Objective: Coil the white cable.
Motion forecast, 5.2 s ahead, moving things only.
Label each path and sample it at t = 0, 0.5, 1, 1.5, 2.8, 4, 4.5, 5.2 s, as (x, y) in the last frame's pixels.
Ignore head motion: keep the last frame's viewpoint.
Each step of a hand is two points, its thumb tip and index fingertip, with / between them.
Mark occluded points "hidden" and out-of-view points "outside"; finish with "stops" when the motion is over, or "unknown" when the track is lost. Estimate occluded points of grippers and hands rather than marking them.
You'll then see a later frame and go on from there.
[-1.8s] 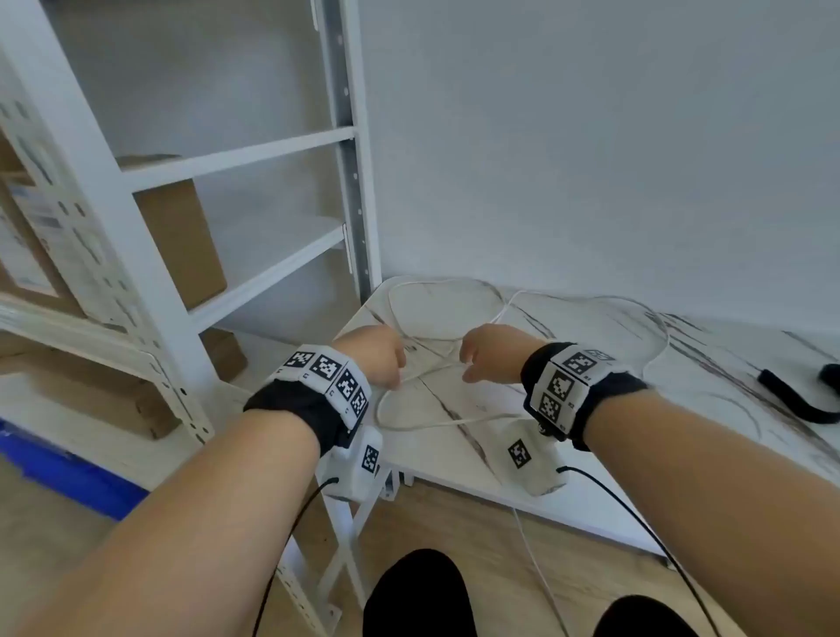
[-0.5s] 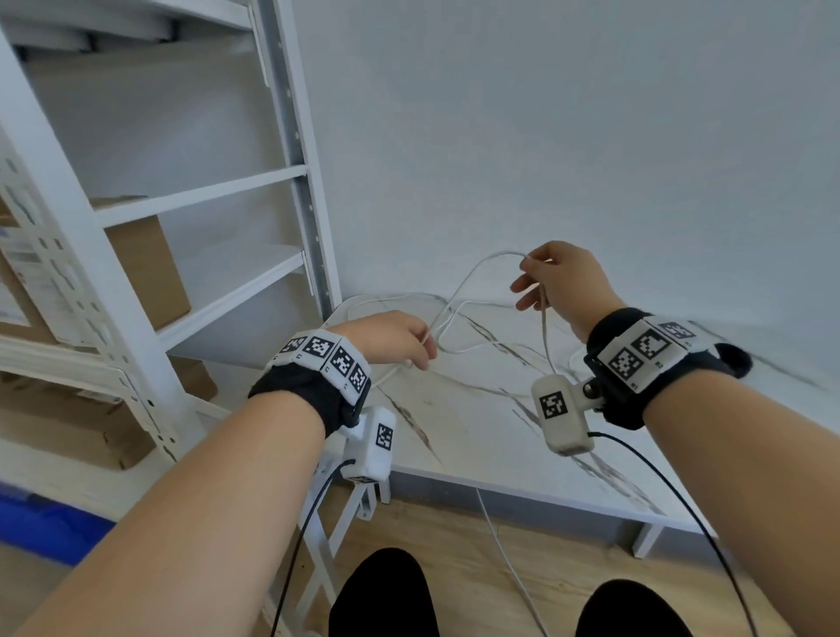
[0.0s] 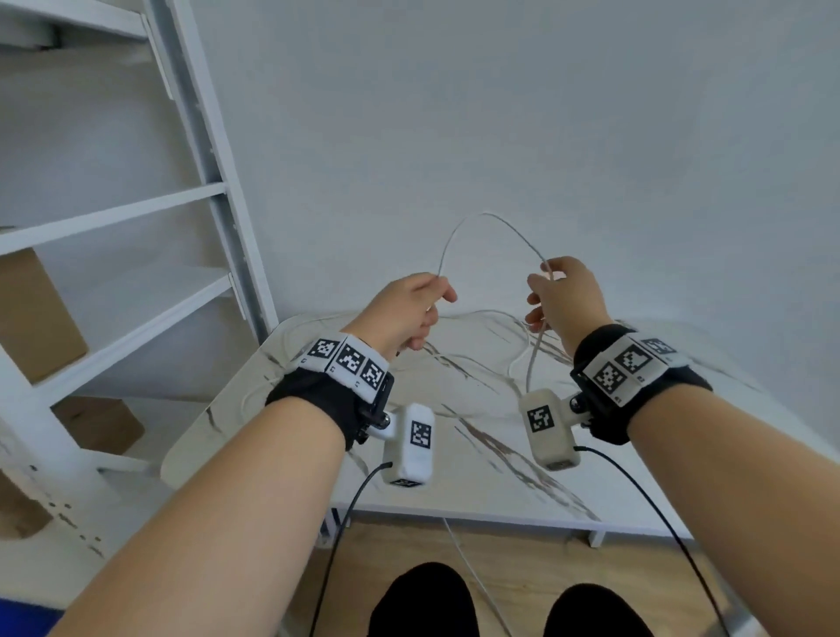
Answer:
white cable: (488, 214) (524, 333) (501, 281) (446, 333) (509, 315) (441, 309) (459, 285) (469, 292)
left hand: (442, 286)/(453, 304) (509, 267)/(499, 296) (488, 254)/(504, 254) (439, 268)/(439, 232) (456, 250)/(483, 266) (416, 256)/(413, 226) (422, 282)/(429, 282) (480, 267)/(494, 302)
right hand: (537, 278)/(543, 265) (556, 262)/(552, 262) (505, 304)/(497, 318) (454, 354)/(454, 362) (518, 261)/(511, 271) (453, 316)/(446, 324) (502, 276)/(489, 280) (512, 262)/(504, 260)

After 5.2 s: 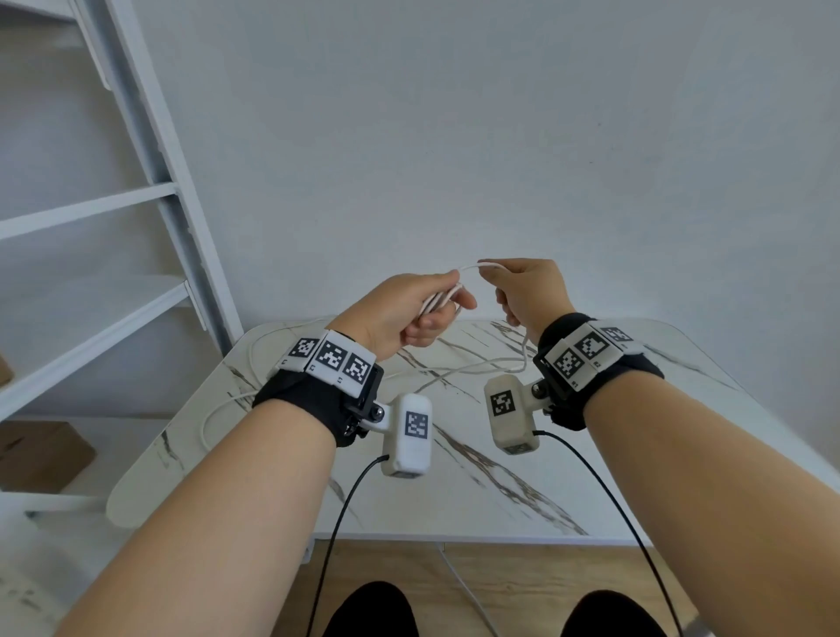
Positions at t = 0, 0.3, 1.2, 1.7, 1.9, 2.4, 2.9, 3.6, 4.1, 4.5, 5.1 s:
white cable: (444, 297) (454, 279) (440, 312) (515, 359) (521, 363) (509, 337) (430, 258) (423, 325) (432, 306) (423, 326) (429, 299)
left hand: (455, 273)/(471, 310) (439, 243)/(471, 263) (418, 261)/(423, 274) (471, 272)/(464, 321) (474, 288)/(461, 334) (456, 272)/(457, 318) (425, 233)/(456, 256) (411, 268)/(422, 269) (403, 292)/(395, 282) (385, 278)/(387, 275) (399, 305)/(403, 318)
right hand: (488, 266)/(480, 263) (471, 302)/(466, 309) (457, 320)/(451, 332) (487, 267)/(497, 267) (498, 265)/(520, 292) (509, 265)/(501, 272) (464, 317)/(452, 317) (450, 340)/(434, 354) (476, 300)/(464, 309) (473, 327)/(465, 341) (476, 285)/(465, 296)

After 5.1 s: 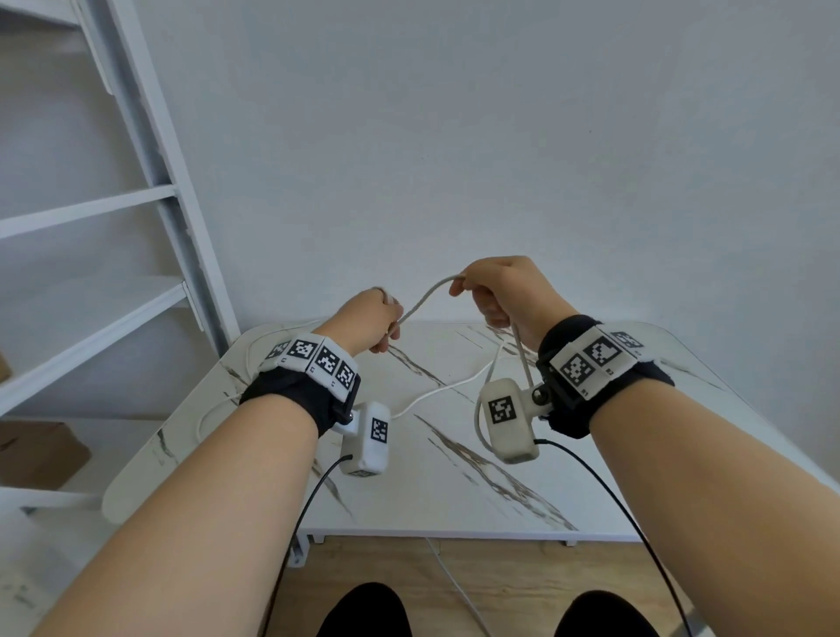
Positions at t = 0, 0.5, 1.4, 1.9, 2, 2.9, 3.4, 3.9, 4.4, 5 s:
white cable: (423, 299) (419, 311) (408, 309) (394, 334) (393, 331) (437, 309) (421, 319) (417, 301) (408, 287) (396, 285)
left hand: (394, 306)/(398, 318) (434, 281)/(444, 329) (386, 247)/(412, 243) (371, 250)/(373, 257) (370, 259)/(372, 258) (420, 302)/(408, 355) (431, 300)/(435, 341) (414, 274)/(424, 310) (400, 250)/(419, 279) (375, 254)/(398, 249)
right hand: (469, 285)/(457, 296) (469, 256)/(470, 280) (424, 338)/(416, 355) (422, 370)/(422, 376) (426, 358)/(426, 368) (466, 271)/(467, 285) (475, 286)/(470, 293) (455, 306)/(454, 302) (459, 291)/(451, 315) (433, 336)/(434, 364)

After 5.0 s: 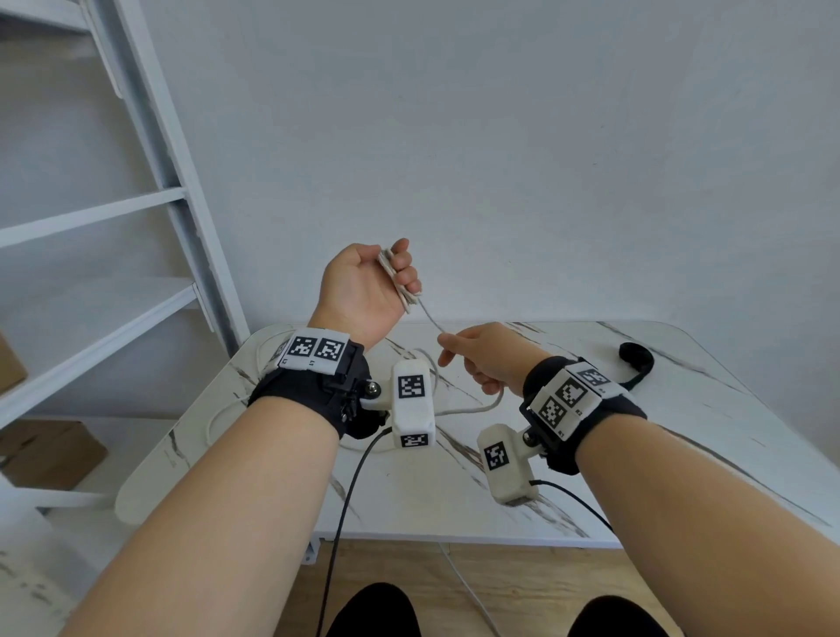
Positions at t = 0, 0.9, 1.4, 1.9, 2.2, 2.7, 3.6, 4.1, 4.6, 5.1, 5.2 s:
white cable: (403, 286) (343, 264) (365, 275) (421, 309) (419, 317) (409, 295) (403, 278) (392, 292) (357, 263) (368, 279) (374, 283)
left hand: (382, 255)/(405, 250) (372, 272)/(370, 263) (389, 293)/(389, 291) (444, 314)/(438, 347) (438, 283)/(433, 329) (401, 256)/(404, 290) (376, 227)/(398, 257) (384, 258)/(401, 262) (381, 267)/(383, 270) (383, 293)/(379, 302) (386, 299)/(388, 305)
right hand: (441, 337)/(443, 366) (437, 343)/(436, 337) (432, 300)/(434, 309) (449, 278)/(458, 271) (459, 280)/(462, 285) (484, 309)/(482, 313) (449, 332)/(452, 344) (421, 350)/(427, 367) (417, 355)/(421, 364) (440, 320)/(442, 329) (452, 309)/(451, 318)

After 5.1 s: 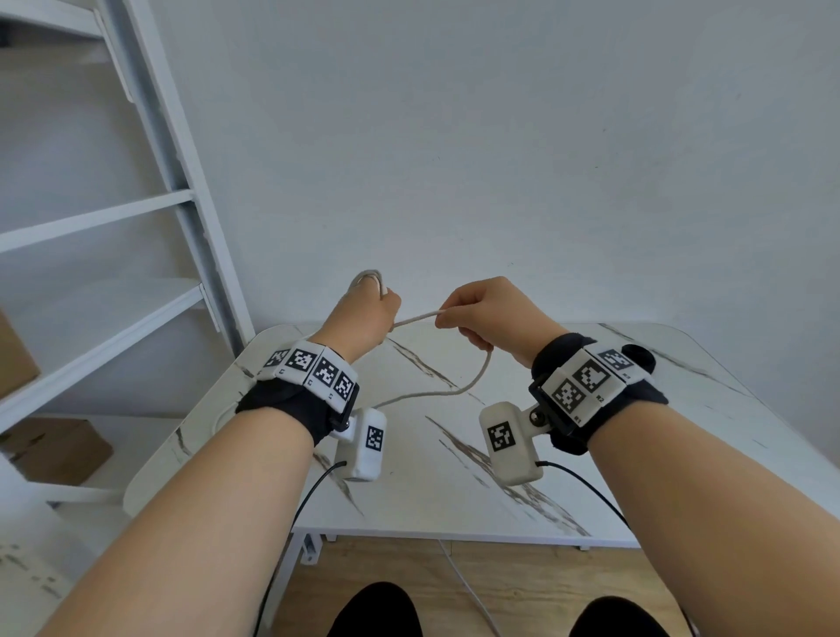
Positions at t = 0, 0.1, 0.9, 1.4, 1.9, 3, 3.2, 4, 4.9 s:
white cable: (373, 280) (379, 284) (419, 320) (420, 295) (400, 283) (342, 269) (353, 272) (412, 323) (416, 294)
left hand: (388, 294)/(383, 302) (390, 300)/(392, 305) (433, 295)/(432, 326) (416, 252)/(425, 275) (385, 245)/(396, 254) (371, 275)/(380, 288) (386, 284)/(384, 294) (427, 307)/(431, 335) (412, 256)/(423, 276)
right hand: (444, 321)/(445, 329) (455, 310)/(454, 318) (488, 277)/(491, 285) (459, 297)/(452, 317) (463, 323)/(447, 334) (437, 342)/(419, 355) (439, 320)/(425, 334) (465, 283)/(469, 292) (470, 307)/(467, 327)

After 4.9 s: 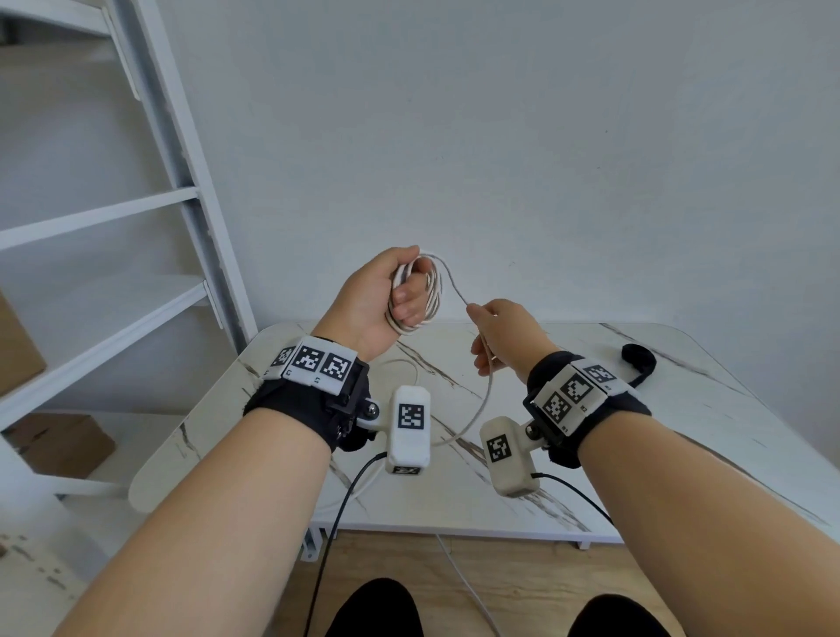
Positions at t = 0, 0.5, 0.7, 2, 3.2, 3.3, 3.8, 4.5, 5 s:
white cable: (419, 292) (414, 279) (410, 278) (413, 310) (417, 302) (419, 301) (409, 292) (389, 264) (415, 298)
left hand: (416, 254)/(426, 274) (412, 241)/(420, 239) (413, 242)/(413, 243) (413, 299)/(427, 310) (416, 267)/(439, 286) (417, 264)/(440, 280) (408, 254)/(429, 257) (411, 274)/(412, 269) (431, 297)/(431, 308)
right hand: (472, 305)/(469, 325) (437, 331)/(436, 361) (426, 345)/(428, 365) (445, 283)/(451, 294) (462, 296)/(468, 320) (463, 300)/(464, 320) (437, 334)/(432, 358) (423, 347)/(429, 367) (456, 309)/(453, 319)

